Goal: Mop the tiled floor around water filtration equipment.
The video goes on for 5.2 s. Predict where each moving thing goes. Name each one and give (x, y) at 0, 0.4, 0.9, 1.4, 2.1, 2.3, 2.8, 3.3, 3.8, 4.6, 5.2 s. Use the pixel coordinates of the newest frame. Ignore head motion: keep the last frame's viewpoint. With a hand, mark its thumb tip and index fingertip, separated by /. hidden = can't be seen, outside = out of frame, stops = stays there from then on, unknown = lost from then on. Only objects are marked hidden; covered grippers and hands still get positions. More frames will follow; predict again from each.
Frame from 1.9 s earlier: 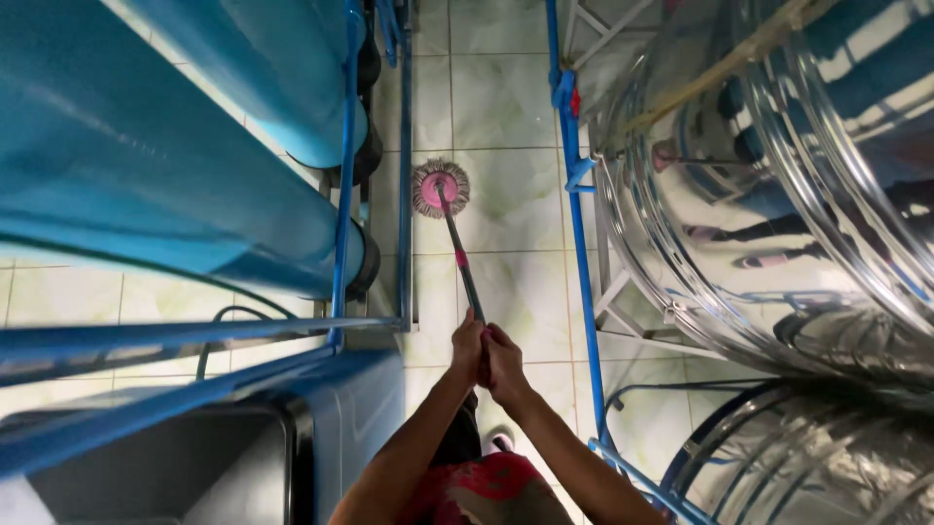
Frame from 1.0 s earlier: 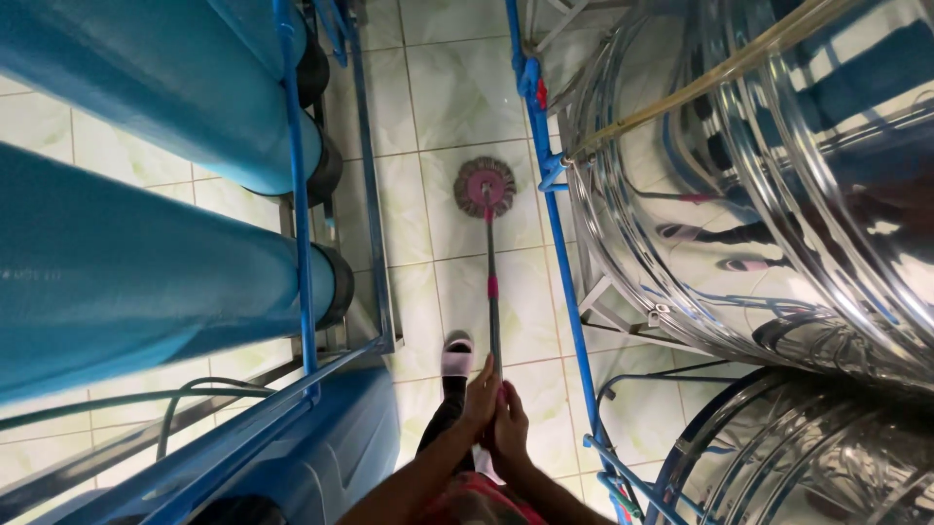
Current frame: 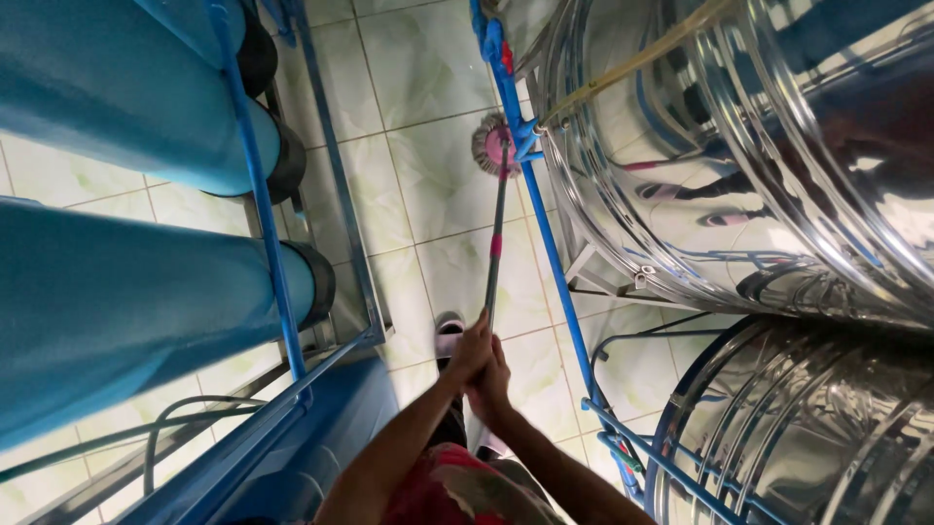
pink spin mop with metal handle: (496, 245) (499, 235) (510, 253) (508, 308) (496, 291) (471, 333) (441, 375) (446, 379) (446, 409) (394, 513) (428, 511)
left hand: (489, 331)/(485, 307) (483, 309)/(481, 289) (493, 314)/(492, 304) (487, 372)/(487, 356) (470, 350)/(469, 325) (449, 388)/(448, 367) (429, 427)/(429, 418) (422, 423)/(421, 412) (409, 456)/(411, 430) outside outside/(382, 505)
right hand: (485, 349)/(482, 331) (483, 325)/(477, 314) (492, 334)/(485, 324) (487, 382)/(476, 385) (473, 373)/(461, 382) (441, 419)/(438, 416) (420, 478)/(412, 481) (413, 457)/(406, 464) (389, 507)/(396, 485) outside outside

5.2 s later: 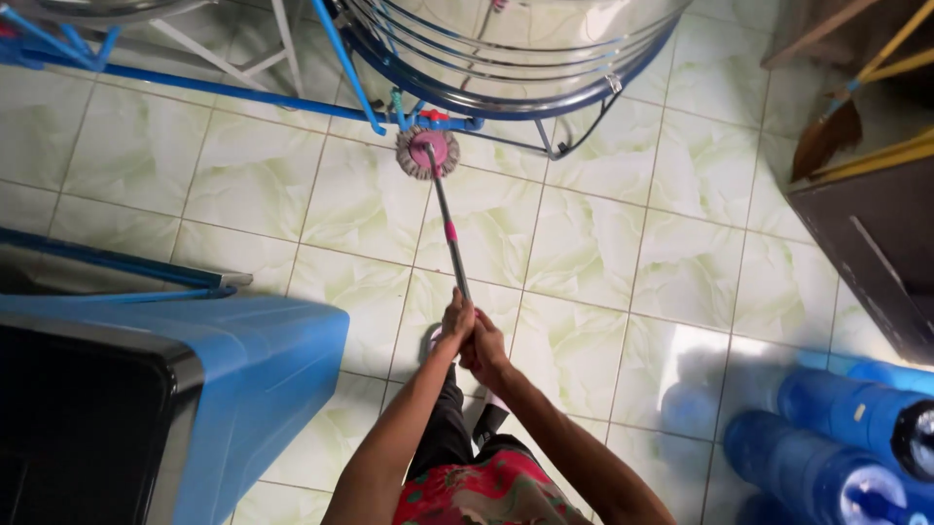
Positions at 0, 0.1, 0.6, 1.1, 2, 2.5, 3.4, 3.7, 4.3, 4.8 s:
pink spin mop with metal handle: (451, 232) (447, 229) (497, 284) (513, 264) (608, 381) (676, 252) (723, 300) (729, 313) (742, 305) (709, 357)
left hand: (468, 296)/(456, 285) (468, 295)/(457, 285) (504, 365)/(491, 346) (515, 331)/(503, 316) (597, 458)/(579, 432) (647, 306)/(640, 297) (693, 364)/(675, 348) (708, 380)/(690, 364) (721, 367)/(705, 351) (694, 432)/(676, 408)
right hand: (475, 318)/(468, 307) (475, 316)/(468, 305) (508, 387)/(504, 371) (523, 356)/(518, 342) (615, 494)/(608, 472) (679, 319)/(672, 311) (738, 381)/(726, 367) (756, 404)/(741, 389) (769, 393)/(760, 379) (739, 468)/(728, 448)

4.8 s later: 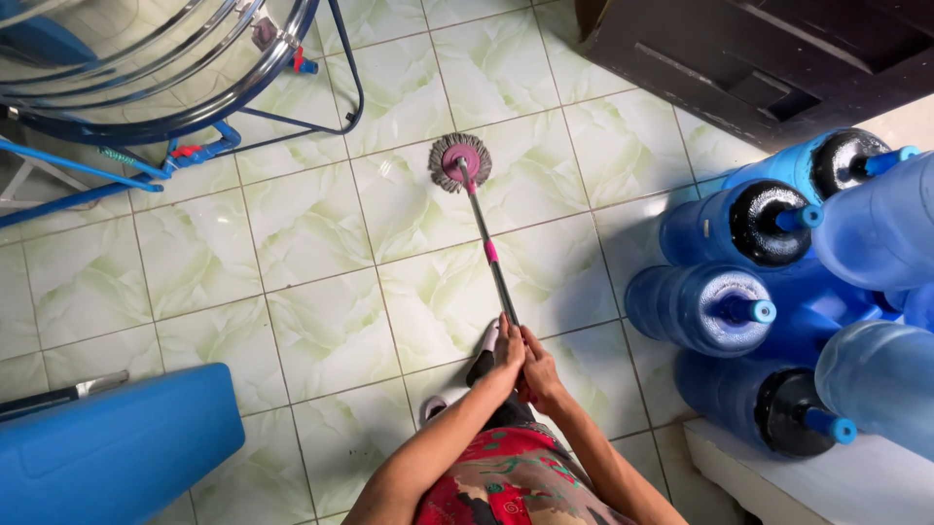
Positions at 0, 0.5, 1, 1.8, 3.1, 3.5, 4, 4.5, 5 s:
pink spin mop with metal handle: (490, 251) (476, 366) (470, 293) (486, 309) (491, 261) (519, 356) (548, 253) (583, 227) (603, 221)
left hand: (515, 324)/(502, 308) (516, 447)/(499, 427) (505, 362)/(489, 345) (505, 380)/(497, 361) (505, 326)/(498, 309) (527, 432)/(534, 427) (547, 314)/(552, 318) (584, 300)/(574, 286) (593, 303)/(585, 288)
right hand: (525, 343)/(522, 327) (515, 480)/(516, 447) (503, 387)/(502, 363) (503, 403)/(508, 382) (503, 344)/(506, 326) (523, 463)/(529, 438) (548, 335)/(551, 317) (591, 314)/(589, 299) (601, 309)/(608, 297)

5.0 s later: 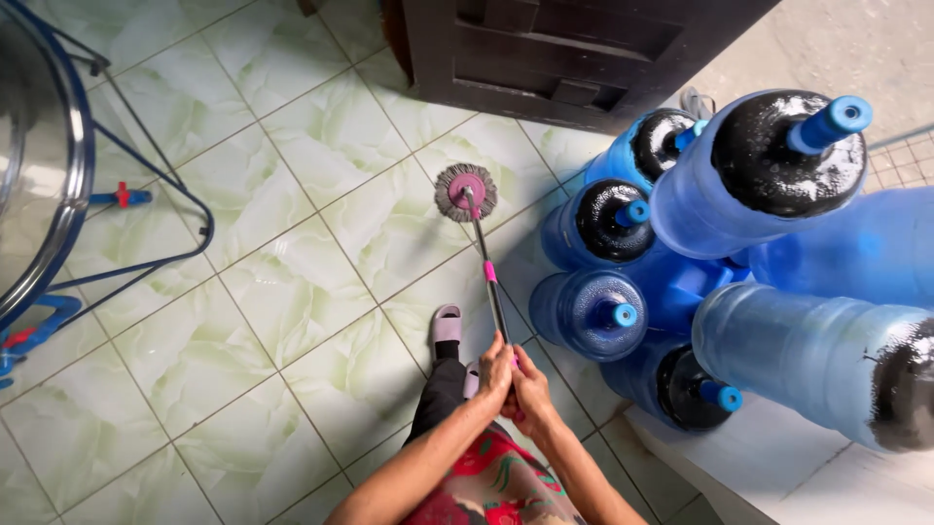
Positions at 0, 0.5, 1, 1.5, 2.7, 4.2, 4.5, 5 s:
pink spin mop with metal handle: (489, 271) (488, 199) (556, 249) (572, 220) (543, 280) (493, 349) (509, 423) (404, 359)
left hand: (508, 350)/(499, 334) (505, 268)/(497, 257) (561, 325)/(558, 316) (562, 285)/(559, 277) (551, 351)/(540, 334) (544, 401)/(529, 382) (590, 458)/(564, 444) (468, 372)/(443, 366)
right hand: (509, 364)/(515, 346) (507, 275)/(508, 264) (561, 333)/(555, 323) (569, 294)/(572, 282) (567, 371)/(567, 351) (559, 428)/(552, 403) (614, 483)/(593, 464) (477, 394)/(461, 389)

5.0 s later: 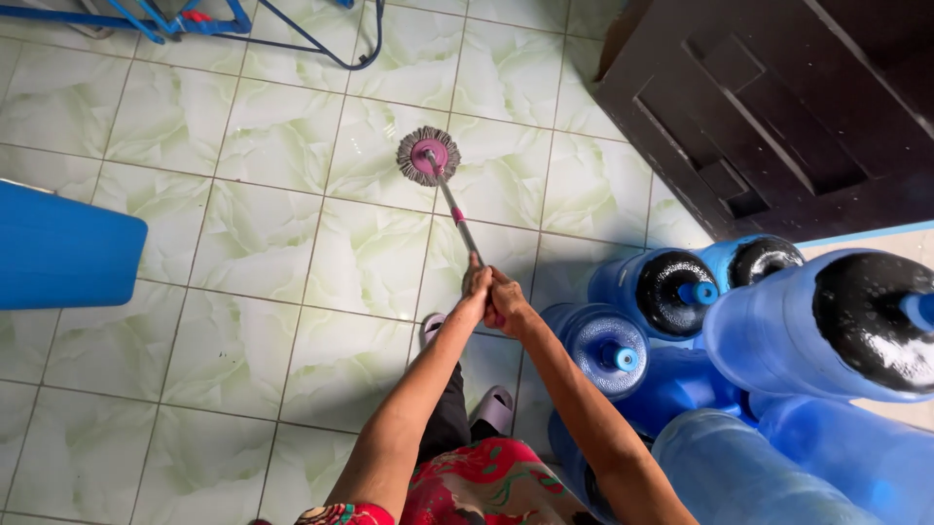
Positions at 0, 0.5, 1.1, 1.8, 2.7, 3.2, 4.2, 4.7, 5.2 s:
pink spin mop with metal handle: (457, 216) (467, 257) (448, 205) (408, 149) (351, 174) (357, 210) (370, 159) (319, 102) (387, 92)
left hand: (488, 270)/(470, 257) (491, 326)/(490, 325) (476, 262)/(471, 256) (452, 198)/(449, 197) (420, 199)/(406, 198) (441, 204)/(427, 217) (444, 185)/(426, 192) (384, 141)/(373, 143) (443, 146)/(426, 148)
right hand: (490, 276)/(480, 266) (493, 340)/(490, 326) (478, 272)/(473, 263) (449, 199)/(440, 195) (422, 194)/(415, 197) (445, 195)/(434, 201) (457, 190)/(450, 189) (382, 132)/(372, 138) (444, 147)/(437, 145)

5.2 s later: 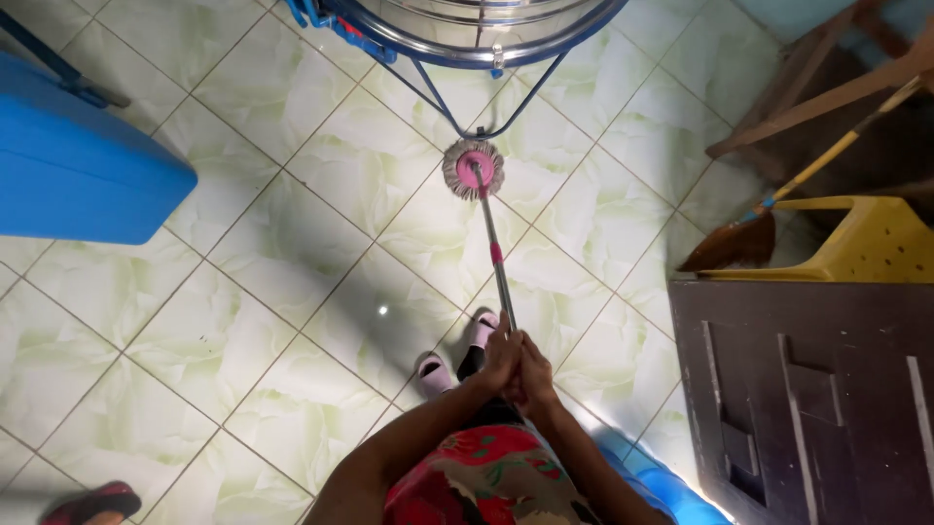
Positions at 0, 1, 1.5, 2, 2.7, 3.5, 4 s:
pink spin mop with metal handle: (496, 254) (492, 231) (488, 247) (464, 238) (454, 166) (453, 181) (455, 143)
left hand: (519, 334)/(502, 314) (505, 315)/(492, 294) (491, 348)/(482, 321) (458, 321)/(456, 300) (454, 238)/(452, 234) (445, 272)/(445, 262) (456, 224)/(457, 217)
right hand: (520, 345)/(514, 330) (506, 321)/(501, 307) (488, 369)/(492, 346) (454, 325)/(460, 309) (455, 233)/(456, 223) (456, 269)/(458, 258) (460, 213)/(462, 207)

